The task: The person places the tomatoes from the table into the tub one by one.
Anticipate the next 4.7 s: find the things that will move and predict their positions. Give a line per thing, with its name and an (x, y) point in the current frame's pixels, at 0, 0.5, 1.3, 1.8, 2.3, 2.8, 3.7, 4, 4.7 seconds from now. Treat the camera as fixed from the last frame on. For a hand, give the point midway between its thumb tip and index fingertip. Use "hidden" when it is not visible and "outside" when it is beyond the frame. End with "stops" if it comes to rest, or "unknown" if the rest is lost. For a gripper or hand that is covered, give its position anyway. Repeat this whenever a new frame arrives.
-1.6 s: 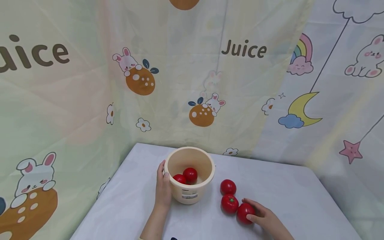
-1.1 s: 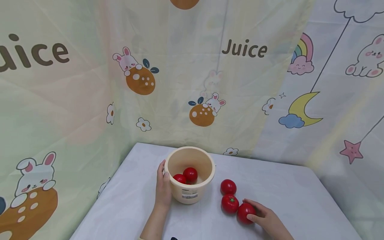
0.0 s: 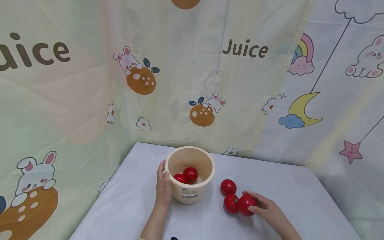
red tomato: (247, 205) (248, 200) (244, 182) (241, 169) (234, 159) (224, 154) (197, 155) (188, 157) (179, 162)
right hand: (247, 200) (248, 195) (245, 179) (241, 167) (235, 157) (224, 150) (197, 152) (189, 154) (180, 161)

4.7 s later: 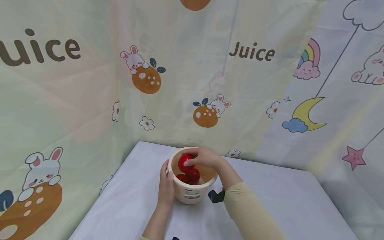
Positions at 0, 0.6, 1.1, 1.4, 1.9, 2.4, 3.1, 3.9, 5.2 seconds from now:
red tomato: (186, 163) (184, 165) (201, 179) stops
right hand: (184, 161) (181, 164) (182, 162) (183, 162) (189, 161) (199, 162) (220, 167) (251, 183) (253, 210)

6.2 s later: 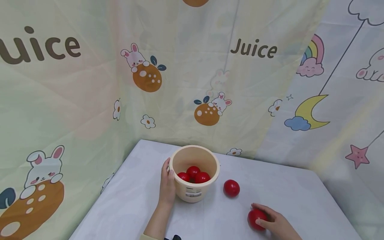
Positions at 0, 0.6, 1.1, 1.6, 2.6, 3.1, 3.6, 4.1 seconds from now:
red tomato: (257, 219) (257, 215) (257, 202) (259, 190) (248, 164) (235, 159) (216, 156) (202, 157)
right hand: (255, 214) (254, 210) (255, 198) (257, 185) (246, 162) (232, 156) (213, 153) (198, 154)

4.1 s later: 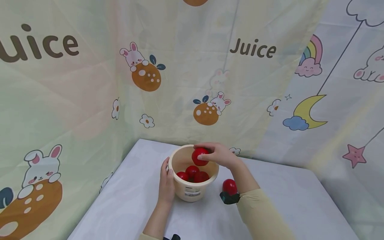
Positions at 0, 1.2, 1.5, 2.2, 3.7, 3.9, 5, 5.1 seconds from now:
red tomato: (201, 157) (191, 173) stops
red tomato: (229, 187) (229, 187) (229, 187) (229, 187) (230, 187) (230, 187) (232, 177) (232, 175)
right hand: (197, 153) (184, 161) (185, 160) (226, 158) (230, 185) (229, 185) (232, 174) (232, 173)

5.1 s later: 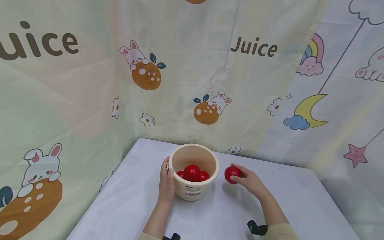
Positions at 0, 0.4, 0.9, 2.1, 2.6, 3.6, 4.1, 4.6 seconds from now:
red tomato: (232, 175) (234, 170) (234, 160) (215, 156) (202, 160) (203, 169) stops
right hand: (233, 172) (233, 167) (234, 158) (215, 154) (201, 158) (193, 159) (203, 163) (225, 177)

